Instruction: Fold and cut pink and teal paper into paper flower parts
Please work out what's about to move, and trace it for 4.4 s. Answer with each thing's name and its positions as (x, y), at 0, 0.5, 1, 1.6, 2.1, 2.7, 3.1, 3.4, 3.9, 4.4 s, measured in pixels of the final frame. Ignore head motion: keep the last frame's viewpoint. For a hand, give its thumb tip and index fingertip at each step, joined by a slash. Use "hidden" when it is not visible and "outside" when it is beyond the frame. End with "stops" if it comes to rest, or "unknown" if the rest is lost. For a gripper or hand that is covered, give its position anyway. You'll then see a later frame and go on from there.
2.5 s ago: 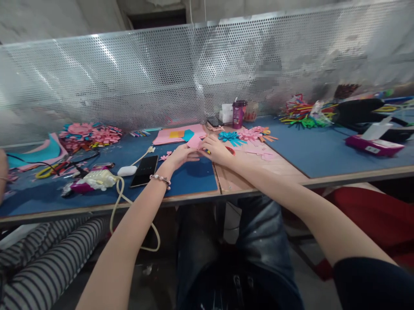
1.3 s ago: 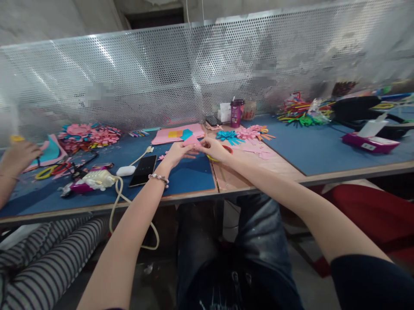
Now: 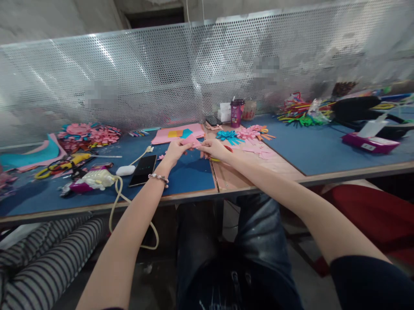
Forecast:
pink paper square: (192, 141) (192, 141) (192, 141) (193, 141) (193, 141) (194, 143) (199, 147) (199, 137) (198, 137) (195, 138)
left hand: (195, 144)/(193, 145) (195, 144)/(193, 145) (194, 143)/(192, 144) (195, 143)/(193, 144) (194, 142)/(193, 144) (196, 145)/(194, 147) (200, 148)/(197, 150) (201, 148)/(202, 149) (198, 146)/(198, 147) (197, 147)/(197, 147)
right hand: (196, 148)/(200, 152) (196, 148)/(200, 152) (196, 149)/(201, 153) (197, 148)/(201, 153) (197, 148)/(200, 154) (200, 150)/(203, 156) (200, 156)/(203, 159) (197, 145)/(203, 152) (196, 148)/(199, 154) (196, 153)/(200, 158)

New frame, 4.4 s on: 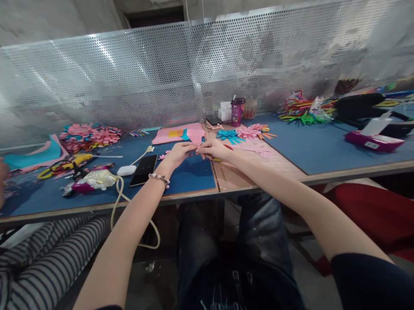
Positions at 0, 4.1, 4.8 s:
yellow and red handled scissors: (216, 158) (222, 143) (223, 144)
right hand: (197, 152)/(201, 157) (223, 153)/(226, 153) (223, 154)/(228, 151)

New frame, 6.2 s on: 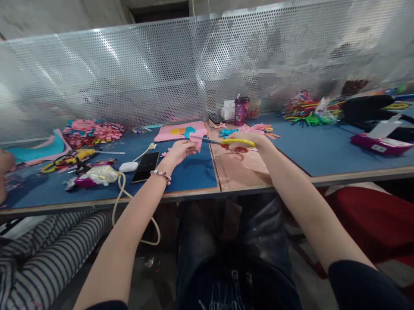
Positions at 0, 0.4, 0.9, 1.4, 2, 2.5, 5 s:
left hand: (197, 143)/(197, 144) (196, 143)/(197, 143) (196, 143)/(197, 144) (197, 143)/(196, 143) (195, 143)/(196, 143) (195, 143)/(196, 143) (193, 139)/(190, 138)

